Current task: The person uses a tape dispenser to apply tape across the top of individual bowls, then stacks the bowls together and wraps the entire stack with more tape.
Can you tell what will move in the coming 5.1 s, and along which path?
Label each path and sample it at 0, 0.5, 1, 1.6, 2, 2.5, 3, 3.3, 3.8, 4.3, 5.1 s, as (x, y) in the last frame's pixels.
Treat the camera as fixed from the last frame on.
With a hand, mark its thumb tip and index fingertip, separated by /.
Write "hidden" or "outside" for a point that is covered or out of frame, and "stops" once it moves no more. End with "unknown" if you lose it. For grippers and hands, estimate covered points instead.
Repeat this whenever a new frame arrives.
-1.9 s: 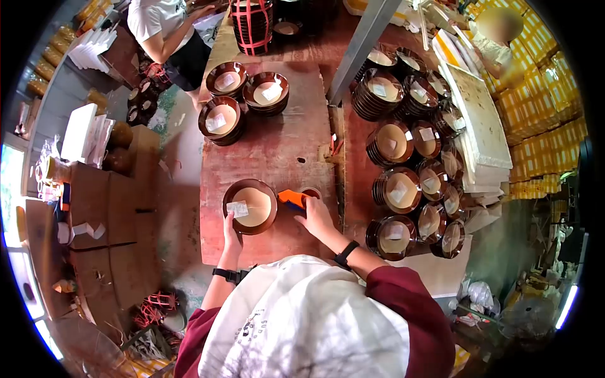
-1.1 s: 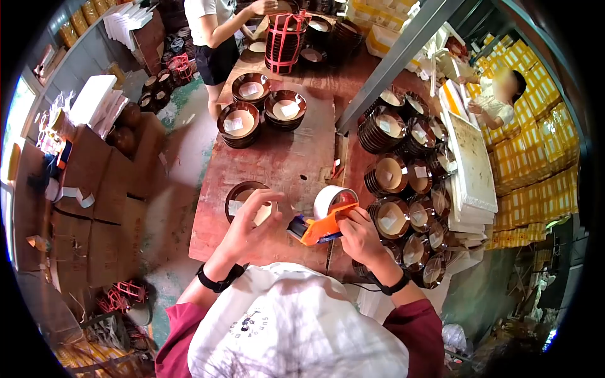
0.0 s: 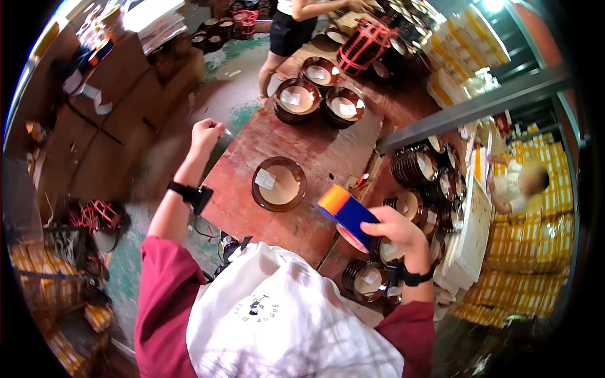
orange and blue tape dispenser: (349, 216) (357, 197) (361, 205) (360, 214) (352, 219) (351, 217) (346, 221) (347, 221) (343, 219) (350, 231) (334, 228)
left hand: (222, 124)/(221, 127) (250, 172)/(245, 174) (257, 176)/(247, 184) (253, 162)/(268, 169) (292, 198)/(291, 168) (285, 211)/(300, 185) (285, 214)/(301, 186) (284, 215)/(301, 187) (305, 214)/(321, 191) (298, 208)/(324, 190) (299, 206)/(324, 192)
right hand: (362, 228)/(358, 235) (373, 200)/(366, 205) (375, 209)/(366, 211) (371, 220)/(364, 223) (359, 228)/(356, 228) (357, 226)/(353, 226) (351, 229)/(348, 230) (353, 228)/(349, 229) (349, 229)/(347, 228) (358, 239)/(358, 237) (335, 233)/(337, 237)

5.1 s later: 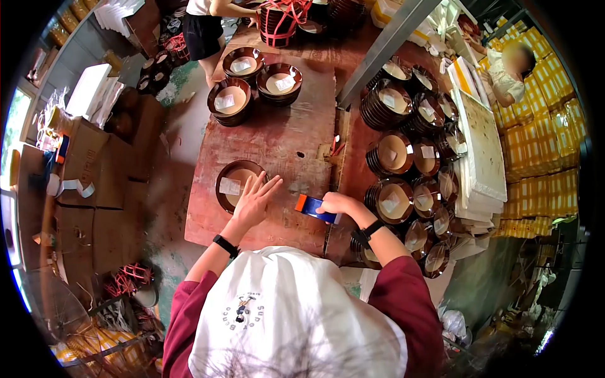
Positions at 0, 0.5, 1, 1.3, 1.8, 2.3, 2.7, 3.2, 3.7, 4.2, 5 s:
orange and blue tape dispenser: (317, 207) (302, 204) (281, 196) (300, 198) (335, 232) (349, 233) (338, 239) (329, 238) (315, 226) (327, 223) (287, 225)
stack of brown glazed bowls: (241, 186) (241, 186) (241, 186) (241, 186) (241, 186) (241, 186) (243, 189) (247, 204) (249, 203) (288, 202) (287, 202)
left hand: (265, 203)/(280, 180) (264, 206)/(284, 179) (266, 207)/(286, 180) (272, 205)/(287, 180) (270, 209)/(269, 198) (293, 220)/(285, 217) (252, 173)/(255, 169) (231, 197)/(234, 198) (231, 207)/(235, 207) (269, 209)/(275, 193) (246, 208)/(261, 213)
right hand: (318, 212)/(325, 214) (302, 206)/(308, 204) (287, 196)/(289, 196) (304, 201)/(307, 201) (339, 239)/(337, 244) (351, 241)/(348, 243) (343, 247)/(340, 251) (334, 245)/(332, 252) (322, 231)/(320, 238) (335, 229)/(329, 234) (301, 234)/(301, 231)

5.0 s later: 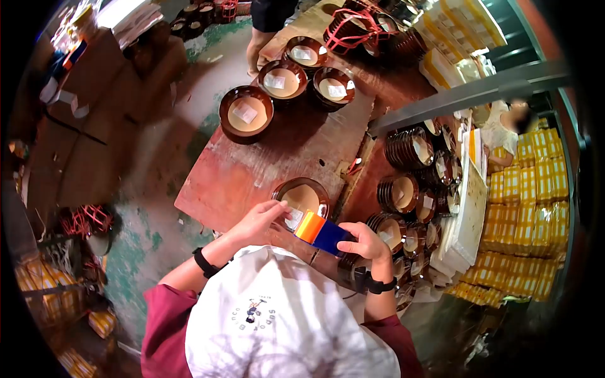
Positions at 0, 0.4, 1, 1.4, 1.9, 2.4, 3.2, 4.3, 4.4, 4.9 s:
orange and blue tape dispenser: (323, 233) (321, 233) (350, 212) (361, 217) (358, 225) (362, 223) (364, 227) (365, 232) (363, 233) (354, 234)
stack of brown glazed bowls: (301, 202) (301, 202) (301, 202) (301, 202) (301, 202) (301, 202) (301, 202) (314, 208) stops
left hand: (283, 203)/(289, 211) (292, 211)/(295, 217) (241, 153)/(241, 154) (261, 177)/(259, 180) (274, 189)/(270, 188) (276, 181)/(274, 183) (267, 186)/(273, 194) (321, 219)/(322, 188) (319, 228)/(321, 191) (306, 236)/(316, 200)
right hand: (337, 246)/(334, 242) (336, 245)/(334, 239) (366, 219)/(362, 222) (374, 221)/(369, 225) (372, 226)/(366, 229) (375, 228)/(367, 230) (377, 233)/(370, 237) (372, 239)/(369, 243) (370, 239)/(367, 243) (361, 242)/(361, 241)

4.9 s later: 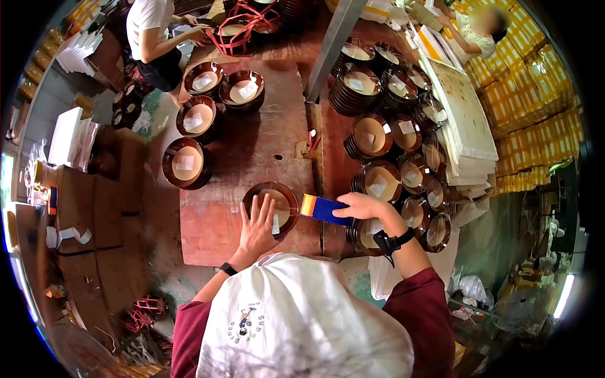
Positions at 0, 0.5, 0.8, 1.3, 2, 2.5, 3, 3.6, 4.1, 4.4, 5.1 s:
orange and blue tape dispenser: (326, 210) (326, 211) (333, 213) (339, 220) (319, 180) (314, 204) (318, 211) (310, 226) (309, 215) (311, 210) (314, 208)
stack of brown glazed bowls: (271, 209) (271, 208) (270, 208) (270, 209) (270, 177) (278, 169) (291, 170) (287, 166) (289, 169) (290, 164) (284, 157)
left hand: (285, 234)/(272, 200) (282, 235)/(272, 200) (281, 234)/(272, 200) (279, 236)/(274, 202) (273, 173)/(268, 162) (285, 159)/(272, 154) (294, 190)/(303, 149) (294, 174)/(275, 137) (296, 188)/(297, 150) (284, 189)/(291, 147) (295, 152)/(261, 140)
right hand: (334, 214)/(339, 211) (335, 216)/(339, 213) (342, 218)/(344, 216) (348, 225)/(352, 222) (330, 173)/(323, 178) (328, 204)/(319, 203) (330, 212)/(322, 215) (323, 224)/(314, 226) (321, 213)/(313, 214) (323, 211)/(315, 211) (327, 208)/(317, 207)

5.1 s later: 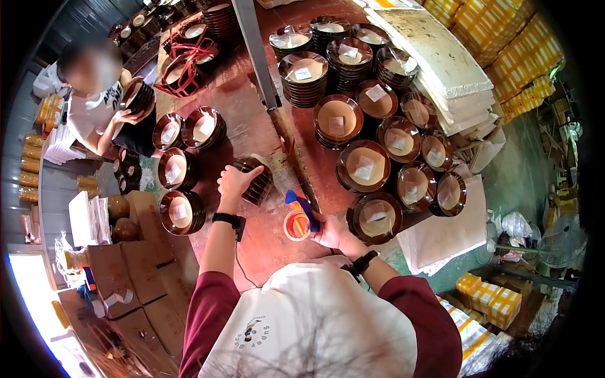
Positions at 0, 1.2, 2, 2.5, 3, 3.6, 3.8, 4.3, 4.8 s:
orange and blue tape dispenser: (302, 215) (303, 200) (315, 191) (295, 215) (282, 217) (289, 208) (290, 220) (274, 220) (264, 239)
left hand: (260, 170)/(229, 170) (257, 167)/(229, 162) (259, 170)/(232, 162) (253, 167)/(229, 158) (256, 165)/(238, 150) (261, 172)/(246, 153) (259, 167)/(240, 152) (252, 164)/(231, 155) (249, 164)/(229, 156)
right hand: (314, 211)/(305, 213) (314, 193)/(303, 195) (325, 181)/(319, 188) (300, 214)/(296, 218) (288, 213)/(281, 217) (298, 205)/(289, 209) (298, 216)/(292, 220) (277, 216)/(272, 221) (263, 233)/(264, 238)

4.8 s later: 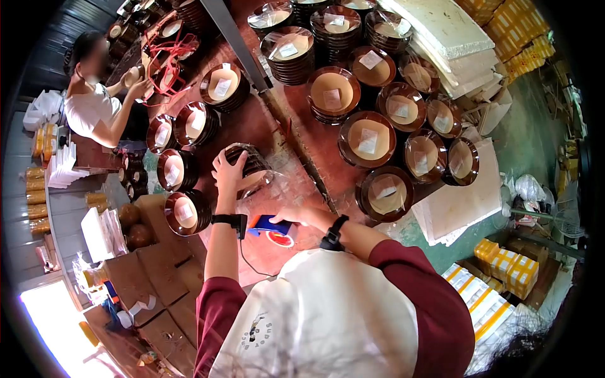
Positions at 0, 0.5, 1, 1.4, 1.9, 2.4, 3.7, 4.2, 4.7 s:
orange and blue tape dispenser: (271, 228) (305, 213) (313, 212) (315, 211) (322, 216) (323, 217) (331, 227) (345, 243) (372, 241)
stack of brown glazed bowls: (245, 170) (240, 174) (243, 173) (242, 173) (241, 174) (238, 171) (274, 194) (276, 192) (366, 77)
left hand: (245, 154)/(223, 148) (271, 168)/(243, 147) (261, 176)/(246, 147) (260, 174)/(249, 150) (249, 181)/(240, 152) (225, 173)/(212, 146) (260, 210)/(268, 202) (264, 215)/(270, 199) (342, 97)/(355, 84)
right hand: (270, 223)/(272, 227) (310, 209)/(311, 215) (315, 206)/(314, 214) (318, 207)/(317, 213) (326, 210)/(324, 218) (324, 215)/(322, 219) (332, 232)/(337, 236) (347, 250)/(351, 249) (379, 247)/(379, 247)

